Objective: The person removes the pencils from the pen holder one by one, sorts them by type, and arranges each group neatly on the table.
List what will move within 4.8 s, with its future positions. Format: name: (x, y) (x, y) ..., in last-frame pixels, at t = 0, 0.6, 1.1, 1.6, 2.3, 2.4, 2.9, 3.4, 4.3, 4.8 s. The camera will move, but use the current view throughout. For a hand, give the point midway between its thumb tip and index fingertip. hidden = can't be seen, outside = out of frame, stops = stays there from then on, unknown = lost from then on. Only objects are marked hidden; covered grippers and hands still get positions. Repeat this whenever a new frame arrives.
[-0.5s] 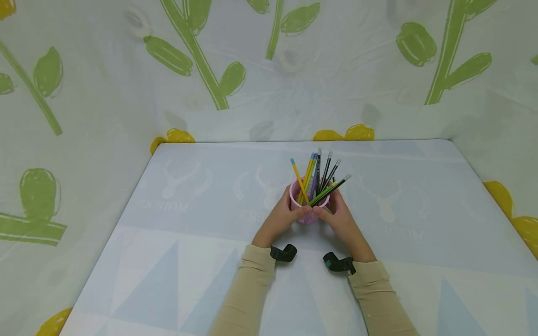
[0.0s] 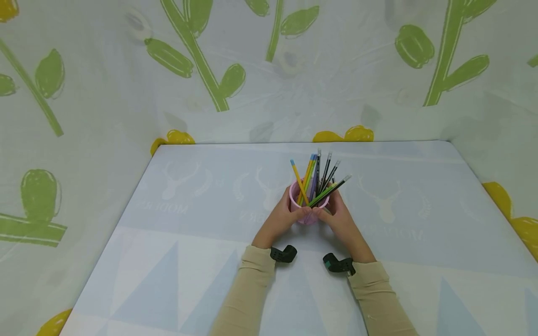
yellow pencil with blue end: (300, 182) (300, 182) (300, 182) (300, 182) (299, 185) (297, 185) (288, 183) (268, 174) (260, 184) (262, 189)
left hand: (305, 195) (305, 194) (304, 193) (303, 187) (298, 184) (296, 184) (282, 176) (258, 167) (255, 171) (259, 181)

